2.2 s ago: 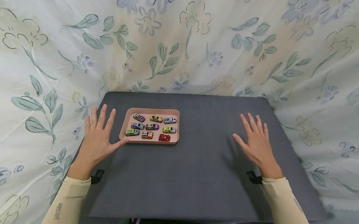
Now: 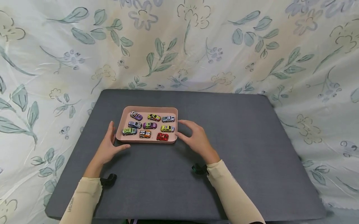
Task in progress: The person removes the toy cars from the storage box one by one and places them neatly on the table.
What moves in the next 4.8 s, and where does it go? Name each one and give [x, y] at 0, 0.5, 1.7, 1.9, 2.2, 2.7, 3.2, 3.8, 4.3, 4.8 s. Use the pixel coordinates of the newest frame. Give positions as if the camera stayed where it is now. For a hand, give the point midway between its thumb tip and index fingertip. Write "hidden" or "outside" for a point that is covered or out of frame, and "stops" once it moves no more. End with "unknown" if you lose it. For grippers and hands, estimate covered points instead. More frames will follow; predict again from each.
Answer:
red toy car: [163, 137] [163, 137] [162, 137] [162, 136] [162, 136] [163, 136] [167, 132] [176, 129] [183, 131] [188, 136]
right hand: [178, 128] [170, 131] [164, 137] [164, 136] [163, 137] [165, 136] [169, 132] [178, 129] [185, 131] [190, 136]

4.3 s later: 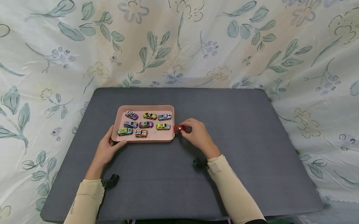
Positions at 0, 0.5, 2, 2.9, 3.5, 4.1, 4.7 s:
red toy car: [179, 129] [184, 134] stops
right hand: [182, 129] [187, 134] [179, 125] [165, 125] stops

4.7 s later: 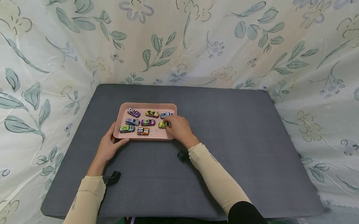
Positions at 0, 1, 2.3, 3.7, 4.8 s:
lime yellow toy car: [165, 124] [167, 122] [183, 120] [187, 125] [184, 125]
right hand: [166, 124] [167, 122] [184, 120] [188, 124] [183, 116]

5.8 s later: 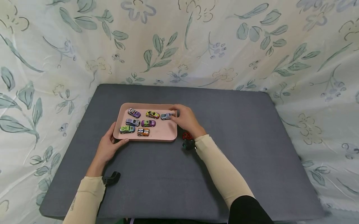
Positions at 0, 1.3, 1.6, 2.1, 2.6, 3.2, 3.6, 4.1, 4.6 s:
light blue toy car: [167, 116] [166, 118] [166, 118] [167, 116] [172, 111] [183, 110] [187, 113] [186, 115] [185, 117]
right hand: [170, 112] [166, 119] [166, 118] [166, 117] [171, 112] [183, 112] [186, 114] [186, 117] [186, 118]

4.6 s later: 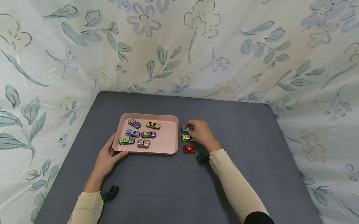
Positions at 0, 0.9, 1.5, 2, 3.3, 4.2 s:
right hand: [187, 129] [175, 124] [160, 131] [152, 136] [142, 142] [142, 144]

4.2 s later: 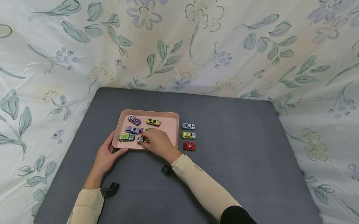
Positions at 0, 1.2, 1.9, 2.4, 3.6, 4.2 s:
orange and white toy car: [143, 141] [153, 135] [166, 129] [174, 126] [194, 122] [201, 125]
right hand: [142, 141] [153, 134] [166, 130] [174, 127] [194, 123] [202, 125]

